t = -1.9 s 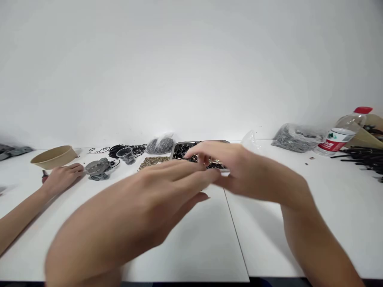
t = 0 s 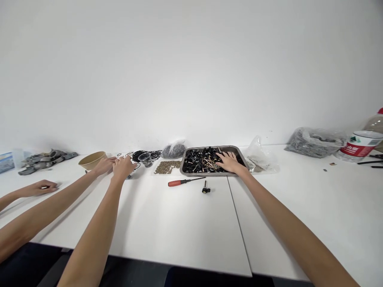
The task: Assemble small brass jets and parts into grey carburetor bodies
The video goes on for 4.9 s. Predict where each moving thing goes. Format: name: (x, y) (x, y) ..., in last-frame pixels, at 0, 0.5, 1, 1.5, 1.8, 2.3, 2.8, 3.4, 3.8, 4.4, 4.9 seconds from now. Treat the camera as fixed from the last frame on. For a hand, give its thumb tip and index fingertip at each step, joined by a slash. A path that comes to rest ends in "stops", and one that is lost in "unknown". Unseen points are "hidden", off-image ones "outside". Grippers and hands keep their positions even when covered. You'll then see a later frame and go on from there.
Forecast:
grey carburetor body: (132, 168) (133, 170) (169, 182) (221, 199) (224, 197) (215, 201) (215, 202) (212, 204) stops
brass shaft with black lever: (206, 189) (206, 189) (206, 189) (206, 189) (206, 189) (206, 189) (206, 189) (206, 189) (206, 189) (204, 184) (202, 179)
left hand: (135, 163)/(131, 159) (134, 165)/(129, 164) (164, 175)/(161, 170) (226, 200)/(224, 190) (228, 196)/(227, 189) (214, 193)/(215, 190) (217, 195)/(219, 188) (212, 203)/(217, 194) (201, 184)/(205, 181) (196, 190)/(207, 190) (204, 182)/(203, 181)
right hand: (216, 162)/(217, 153) (216, 162)/(217, 153) (216, 161)/(217, 153) (216, 162)/(217, 153) (216, 162)/(217, 152) (216, 162)/(217, 153) (217, 161)/(217, 153) (217, 162)/(217, 153) (217, 162)/(217, 153) (217, 161)/(217, 153) (211, 175)/(207, 177)

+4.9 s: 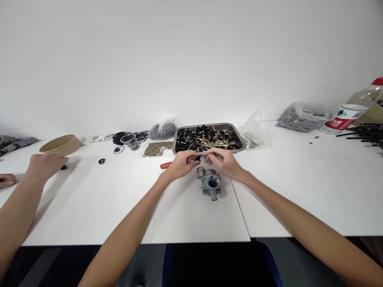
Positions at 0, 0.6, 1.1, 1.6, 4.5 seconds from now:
grey carburetor body: (209, 183) (211, 181) (210, 175) (211, 173) (213, 172)
left hand: (199, 161)/(198, 161) (192, 150)/(195, 153) (192, 153)/(194, 157) (192, 154)/(190, 155) (194, 156)/(197, 158)
right hand: (208, 154)/(203, 156) (204, 165)/(201, 169) (209, 158)/(206, 162) (212, 157)/(209, 159) (215, 156)/(210, 158)

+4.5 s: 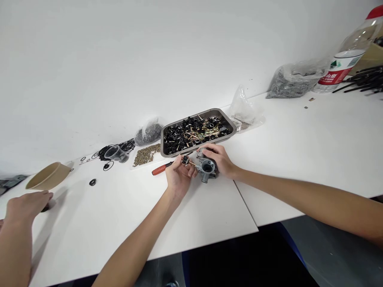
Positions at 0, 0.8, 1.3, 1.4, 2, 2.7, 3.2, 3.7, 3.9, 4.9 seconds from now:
grey carburetor body: (206, 167) (207, 168) (206, 168) (206, 167) (207, 168) (207, 167) (208, 169) (208, 169) (209, 169) (210, 174)
brass shaft with black lever: (188, 162) (188, 163) (194, 165) (195, 164) (196, 166) (197, 165) (197, 169) (198, 169) (199, 170) (200, 175)
left hand: (182, 155)/(186, 157) (184, 159)/(186, 158) (194, 159)/(198, 160) (194, 160)/(197, 160) (196, 161)/(195, 162) (195, 162)/(196, 163) (197, 168)/(193, 167) (198, 168)/(192, 168) (197, 168)/(193, 170) (57, 188)/(48, 201)
right hand: (203, 151)/(199, 153) (201, 151)/(199, 155) (202, 151)/(199, 154) (202, 151)/(199, 155) (202, 151)/(198, 155) (201, 151)/(197, 154) (201, 153)/(196, 155) (201, 153)/(197, 156) (201, 153)/(196, 157) (197, 161)/(194, 165)

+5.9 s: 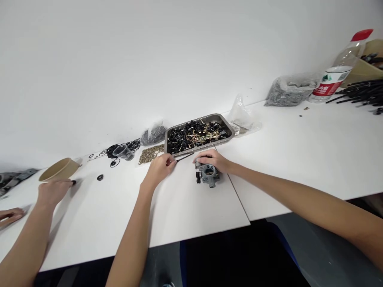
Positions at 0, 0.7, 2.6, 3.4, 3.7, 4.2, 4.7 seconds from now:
red-handled screwdriver: (174, 161) (168, 161) (119, 160) (119, 160) (117, 159) stops
left hand: (175, 161)/(172, 165) (169, 164)/(169, 163) (113, 153)/(116, 157) (113, 153)/(115, 157) (110, 153)/(112, 157) stops
right hand: (197, 160)/(195, 164) (238, 122)/(237, 110) (237, 129)/(237, 128) (239, 129)/(237, 132) (239, 128)/(238, 129) (242, 126)/(241, 127) (243, 122)/(241, 124)

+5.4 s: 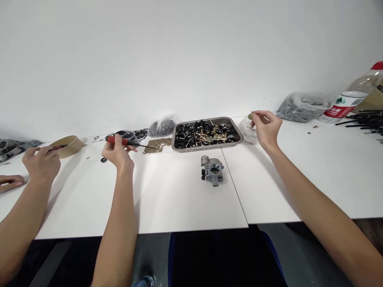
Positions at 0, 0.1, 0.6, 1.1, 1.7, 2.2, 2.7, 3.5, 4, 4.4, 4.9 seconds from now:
small brass disc: (250, 116) (250, 117) (216, 139) (215, 159) (216, 167) (216, 169) stops
right hand: (254, 114)/(251, 114) (252, 114)/(250, 113) (218, 143)/(215, 140) (215, 160)/(215, 158) (215, 166)/(219, 164) (215, 169)/(220, 167) (213, 171)/(213, 166) (213, 171)/(216, 168) (213, 169)/(219, 167) (211, 170)/(213, 166) (213, 169)/(206, 164)

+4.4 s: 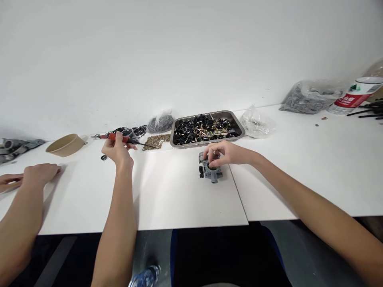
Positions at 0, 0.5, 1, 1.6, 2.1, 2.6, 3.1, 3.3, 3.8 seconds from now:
red-handled screwdriver: (127, 140) (126, 139) (124, 134) (166, 137) (167, 138) (168, 138) (176, 135) (190, 119) (191, 124)
left hand: (123, 133)/(123, 137) (119, 133)/(122, 136) (114, 128)/(118, 131) (156, 129)/(163, 132) (158, 130)/(164, 133) (161, 130)/(165, 132) (171, 127)/(172, 125) (187, 106)/(183, 101) (194, 112)/(200, 109)
right hand: (210, 166)/(211, 163) (212, 165)/(204, 160) (207, 155)/(204, 154) (202, 156)/(201, 150) (202, 153)/(204, 153) (202, 155)/(206, 154) (204, 158)/(208, 155) (208, 154)/(211, 150) (212, 180)/(195, 159)

